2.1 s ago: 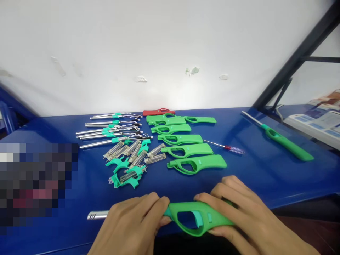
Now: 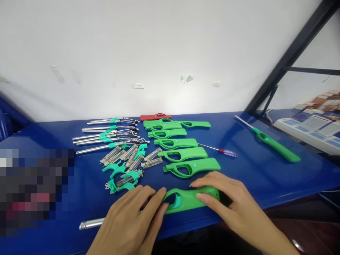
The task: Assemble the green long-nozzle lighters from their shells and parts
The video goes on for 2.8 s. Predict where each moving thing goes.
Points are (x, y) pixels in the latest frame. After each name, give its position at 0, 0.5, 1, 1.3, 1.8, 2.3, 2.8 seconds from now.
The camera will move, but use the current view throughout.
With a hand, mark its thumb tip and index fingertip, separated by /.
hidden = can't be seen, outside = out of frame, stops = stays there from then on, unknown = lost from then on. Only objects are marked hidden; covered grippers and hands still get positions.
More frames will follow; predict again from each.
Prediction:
green long-nozzle lighter: (170, 202) (163, 204) stops
left hand: (159, 204)/(167, 191) (135, 192)/(140, 188) (108, 188)/(111, 183) (110, 181)/(112, 179) (124, 159)/(128, 161) (131, 138)/(133, 143) (154, 154)/(147, 153)
right hand: (198, 193)/(190, 189) (209, 180)/(196, 189) (209, 181)/(197, 190) (209, 181)/(197, 190) (206, 183)/(196, 192) (205, 185)/(195, 191) (204, 186)/(196, 191)

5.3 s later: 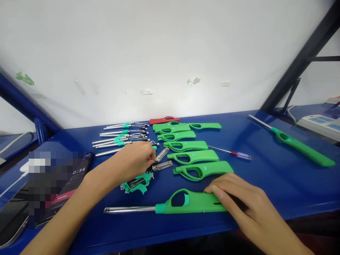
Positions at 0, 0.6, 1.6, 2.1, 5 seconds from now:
left hand: (155, 160)/(150, 162) (160, 172)/(161, 181) (220, 188)/(235, 196) (221, 191)/(235, 199) unknown
right hand: (214, 191)/(206, 196) (217, 187)/(208, 190) (248, 170)/(236, 185) (242, 164)/(238, 151) unknown

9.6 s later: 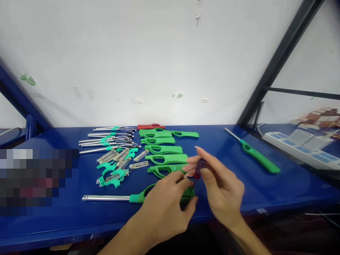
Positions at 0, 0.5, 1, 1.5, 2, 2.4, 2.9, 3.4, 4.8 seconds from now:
right hand: (200, 170)/(197, 153) (201, 166)/(194, 161) (196, 169)/(197, 159) (197, 170)/(194, 160) (196, 175)/(192, 161) (201, 167)/(194, 154) (201, 169)/(199, 152) (195, 173)/(196, 159) (194, 173)/(194, 168)

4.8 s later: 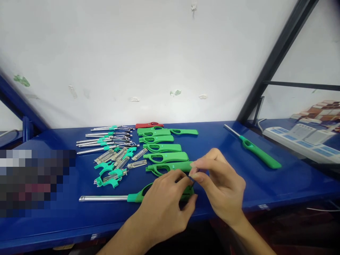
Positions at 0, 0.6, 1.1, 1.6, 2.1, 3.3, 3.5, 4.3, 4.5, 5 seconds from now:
green long-nozzle lighter: (140, 196) (163, 196) (164, 197) (174, 198) (242, 133) (227, 150) stops
red-handled screwdriver: (194, 177) (196, 181) (212, 172) (202, 175) hidden hidden hidden hidden hidden (222, 172)
green lighter shell top half: (184, 132) (184, 132) (184, 132) (184, 132) (184, 132) (184, 132) (184, 132) (191, 131) (190, 126) (166, 201)
green lighter shell bottom half: hidden hidden hidden hidden hidden hidden hidden (192, 133) (191, 129) (166, 203)
left hand: (193, 194)/(196, 186) (159, 205)/(171, 191) (149, 201)/(165, 195) (149, 194)/(177, 185) (128, 176)/(152, 171) (121, 167)/(130, 163) (122, 168)/(131, 164) (123, 169)/(133, 164) (120, 168)/(129, 163) (131, 219)/(139, 200)
right hand: (192, 171)/(191, 165) (193, 170)/(192, 164) (222, 162)/(222, 160) (197, 182)/(187, 173) (259, 136)/(252, 133) (207, 143)/(209, 140) (190, 134)/(189, 127) (196, 134)/(196, 129) (195, 133)/(196, 130) (176, 208)/(173, 195)

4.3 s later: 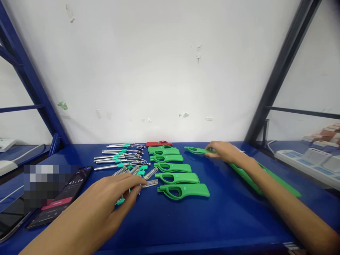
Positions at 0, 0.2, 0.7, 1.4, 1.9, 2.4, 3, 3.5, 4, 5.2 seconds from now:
red-handled screwdriver: hidden hidden (237, 197) (237, 197) (237, 197) hidden hidden (226, 189) (226, 193) (228, 195)
green lighter shell top half: (201, 151) (201, 147) (180, 226) (182, 220) (180, 229) (204, 189) (214, 178) stops
green lighter shell bottom half: (201, 152) (201, 149) (180, 229) (184, 231) (180, 233) (186, 229) (186, 230) (185, 230) (185, 230) (189, 229)
metal nozzle tube with teal collar and wires: (119, 166) (119, 166) (119, 166) (119, 166) (119, 166) (119, 166) (119, 166) (119, 166) (120, 165) (142, 228)
left hand: (144, 187)/(150, 182) (141, 186)/(146, 181) (145, 244)/(152, 223) (149, 227)/(148, 230) (148, 228)/(147, 230) (149, 229)/(147, 229) (149, 227)/(148, 225) (119, 176)/(123, 174) (122, 169)/(121, 162) (132, 238)/(145, 213)
right hand: (206, 154)/(205, 149) (205, 153)/(206, 150) (190, 236)/(186, 221) (196, 218)/(188, 214) (195, 239)/(182, 223) (216, 198)/(209, 186) (226, 180)/(217, 169) (236, 203)/(228, 197) (229, 210)/(224, 203) (206, 237)/(198, 219)

